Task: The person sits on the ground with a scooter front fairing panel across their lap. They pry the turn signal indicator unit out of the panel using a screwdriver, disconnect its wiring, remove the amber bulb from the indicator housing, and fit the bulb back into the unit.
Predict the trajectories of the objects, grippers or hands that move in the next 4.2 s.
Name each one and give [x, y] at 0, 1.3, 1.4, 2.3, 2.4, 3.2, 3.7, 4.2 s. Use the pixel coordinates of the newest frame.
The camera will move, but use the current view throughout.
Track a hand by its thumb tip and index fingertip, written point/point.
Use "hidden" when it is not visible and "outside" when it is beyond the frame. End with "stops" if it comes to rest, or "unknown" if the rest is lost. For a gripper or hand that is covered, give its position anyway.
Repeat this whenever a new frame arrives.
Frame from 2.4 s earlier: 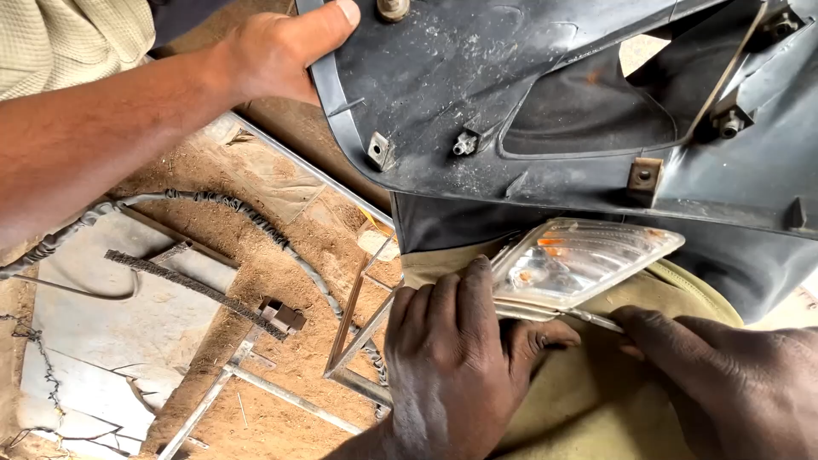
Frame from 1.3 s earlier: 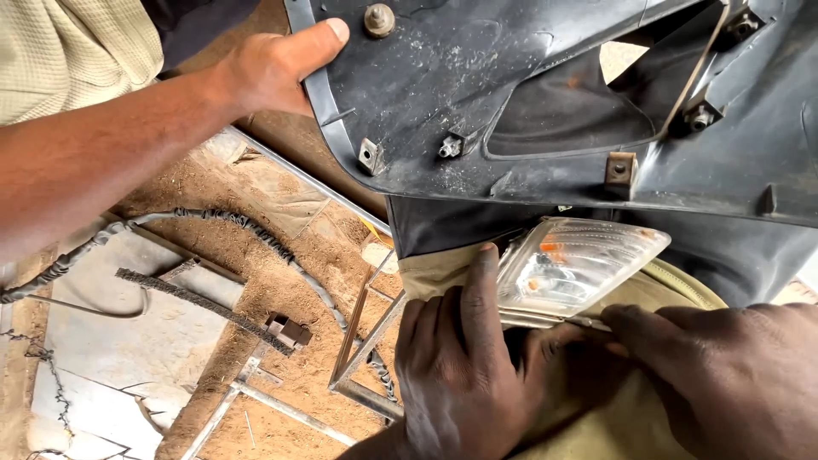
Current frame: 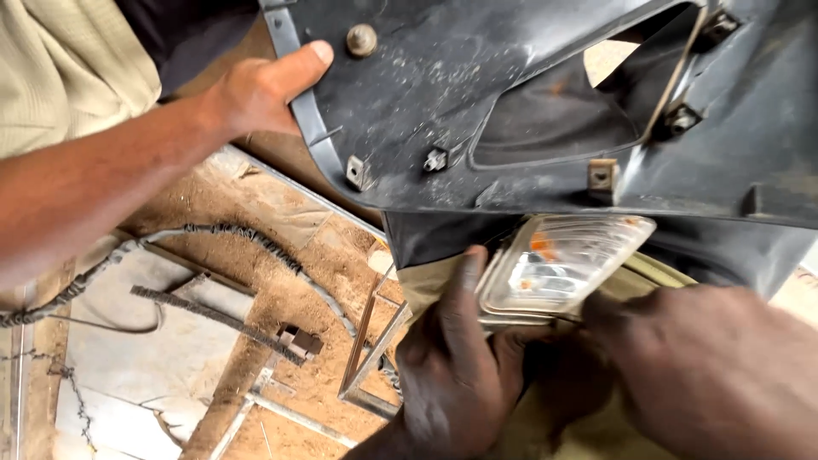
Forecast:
clear turn signal indicator unit: [560, 264] [545, 268] [541, 268] [540, 263] [537, 264] [559, 262] [546, 258] [563, 250]
metal screwdriver: [575, 319] [582, 303] [574, 295] [549, 307] [550, 305] [555, 301] [559, 298] hidden
left hand: [516, 312]/[462, 248] [528, 320]/[465, 278] [523, 314]/[466, 275] [486, 303]/[463, 264] [476, 301]/[462, 261] [520, 325]/[483, 255] [518, 302]/[472, 253] [513, 278]/[499, 236]
right hand: [631, 366]/[601, 323] [657, 355]/[617, 291] [652, 359]/[616, 273] [616, 372]/[583, 297] [616, 364]/[579, 298] [637, 398]/[609, 341] [604, 325]/[611, 299] [605, 332]/[631, 295]

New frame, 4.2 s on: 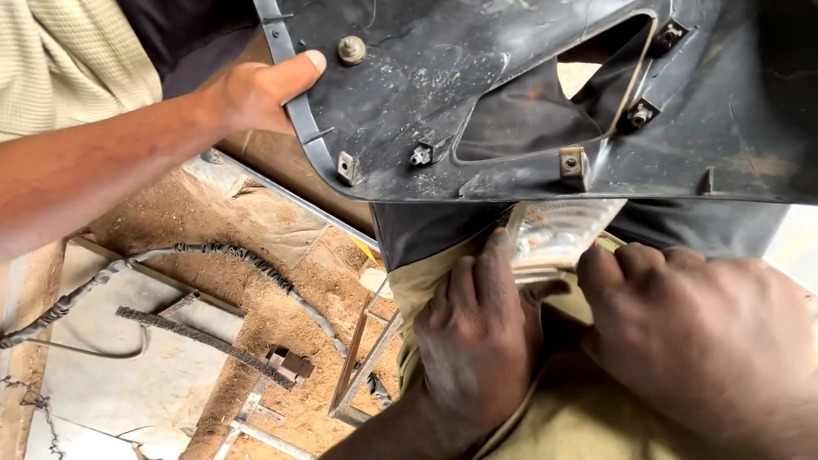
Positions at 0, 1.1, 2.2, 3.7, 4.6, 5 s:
clear turn signal indicator unit: [555, 236] [554, 250] [552, 245] [543, 239] [558, 249] [566, 253]
metal screwdriver: hidden [576, 294] [563, 279] hidden [591, 308] [607, 320]
left hand: [509, 265]/[496, 226] [526, 292]/[492, 267] [555, 289]/[492, 256] [514, 263]/[496, 277] [542, 291]/[500, 264] [547, 301]/[501, 262]
right hand: [598, 318]/[620, 281] [634, 336]/[599, 288] [627, 348]/[594, 266] [586, 292]/[610, 305] [631, 323]/[605, 312] [646, 336]/[633, 353]

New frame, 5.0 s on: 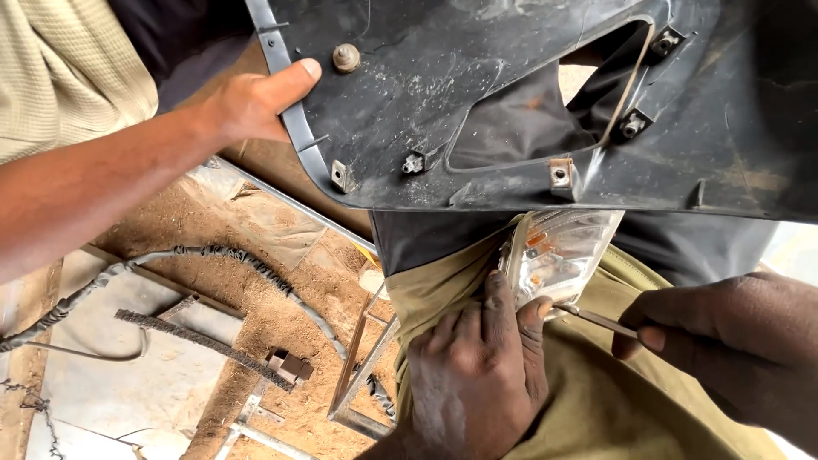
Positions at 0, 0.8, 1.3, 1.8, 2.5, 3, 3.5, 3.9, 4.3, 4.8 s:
metal screwdriver: [603, 322] [581, 338] [571, 326] [563, 330] [577, 338] [574, 341] [587, 340] [597, 340] [584, 334] hidden
left hand: [541, 307]/[495, 267] [523, 335]/[504, 271] [528, 329]/[509, 274] [529, 315]/[511, 258] [527, 325]/[511, 270] [527, 328]/[510, 274] [534, 329]/[519, 280] [533, 339]/[510, 271] [533, 336]/[510, 271] [533, 336]/[518, 272]
right hand: [642, 339]/[629, 355] [625, 373]/[585, 340] [602, 348]/[569, 342] [585, 377]/[576, 347] [610, 368]/[599, 358] [605, 371]/[602, 368] [632, 356]/[616, 336] [632, 375]/[616, 331] [625, 370]/[606, 328] [654, 368]/[608, 306]

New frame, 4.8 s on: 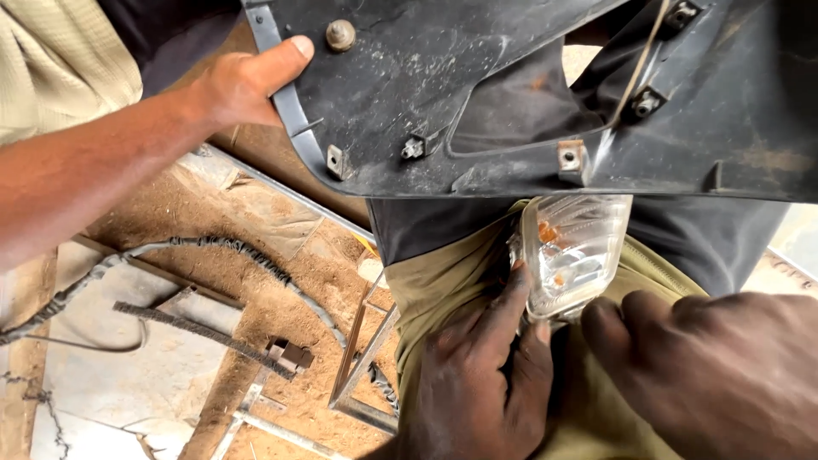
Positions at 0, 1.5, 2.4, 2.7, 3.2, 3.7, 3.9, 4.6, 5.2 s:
clear turn signal indicator unit: [571, 254] [556, 248] [570, 287] [562, 280] [574, 268] [579, 257] [602, 266] [600, 267] [603, 298]
metal screwdriver: hidden hidden hidden [694, 204] [700, 208] [711, 206] [715, 205] [732, 203] [738, 242]
left hand: [539, 331]/[522, 265] [515, 293]/[505, 234] [552, 357]/[504, 276] [545, 355]/[512, 264] [557, 339]/[540, 301] [603, 309]/[558, 266] [662, 347]/[583, 274] [633, 325]/[588, 293] [598, 386]/[588, 384]
right hand: [659, 360]/[612, 298] [559, 342]/[591, 304] [614, 372]/[545, 261] [571, 348]/[540, 249] [588, 325]/[567, 248] [608, 272]/[577, 218] [616, 295]/[579, 233] [605, 320]/[590, 237] [629, 375]/[599, 294]

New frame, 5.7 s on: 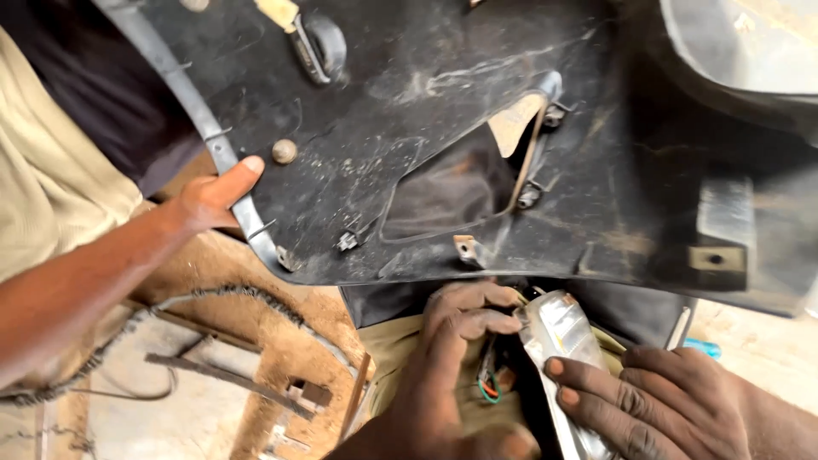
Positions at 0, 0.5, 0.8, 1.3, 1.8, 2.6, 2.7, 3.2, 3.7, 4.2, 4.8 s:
clear turn signal indicator unit: [565, 364] [583, 354] [568, 350] [621, 397] [589, 343] [478, 314] [441, 311] [439, 313] [443, 290] [435, 305] [440, 302]
metal screwdriver: [680, 327] [691, 302] [681, 295] [737, 338] [660, 344] [561, 351] [469, 335] [456, 331] [455, 307] [440, 325] [440, 333]
left hand: [547, 432]/[511, 319] outside/[582, 333] [598, 435]/[552, 412] outside/[664, 312] [612, 405]/[570, 299] [480, 333]/[427, 301] [429, 332]/[376, 304] [456, 325]/[400, 306] [443, 304]/[423, 283] [425, 300]/[407, 313] [410, 301]/[405, 297]
right hand: [601, 421]/[574, 383] [592, 422]/[571, 344] [582, 412]/[563, 340] [650, 448]/[639, 380] unknown

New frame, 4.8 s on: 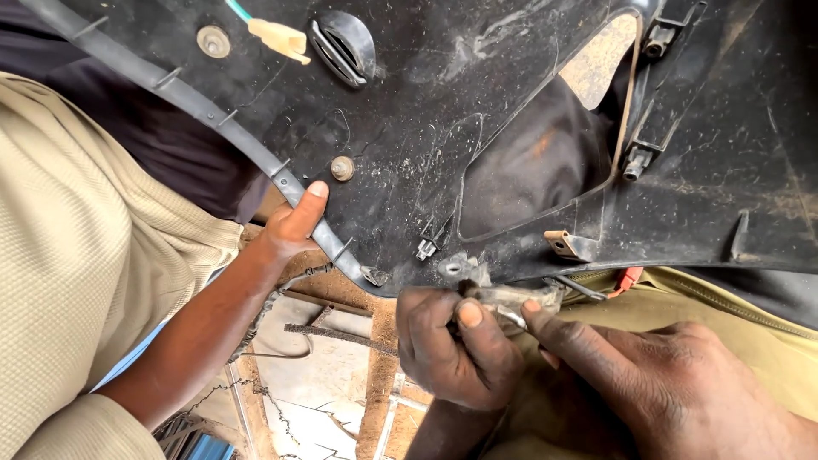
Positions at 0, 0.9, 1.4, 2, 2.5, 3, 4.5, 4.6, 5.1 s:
clear turn signal indicator unit: [501, 299] [491, 293] [495, 300] [495, 303] [513, 313] [527, 340] [502, 323] [499, 323] [488, 323]
metal screwdriver: [514, 317] [513, 313] [524, 313] [519, 306] [572, 342] [547, 367] [568, 337] [567, 340] [528, 332]
left hand: [465, 305]/[461, 297] [474, 297]/[448, 273] [483, 299]/[455, 268] [478, 307]/[458, 303] [497, 290]/[469, 259] [522, 374]/[500, 325] [504, 324]/[481, 325] [499, 328]/[480, 324] [487, 344]/[473, 294]
right hand: [588, 410]/[541, 305] [597, 377]/[548, 321] [567, 382]/[543, 319] [562, 371]/[547, 320] [613, 388]/[587, 329] [623, 446]/[586, 372] [628, 421]/[554, 325] [628, 415]/[555, 327] [609, 412]/[549, 323]

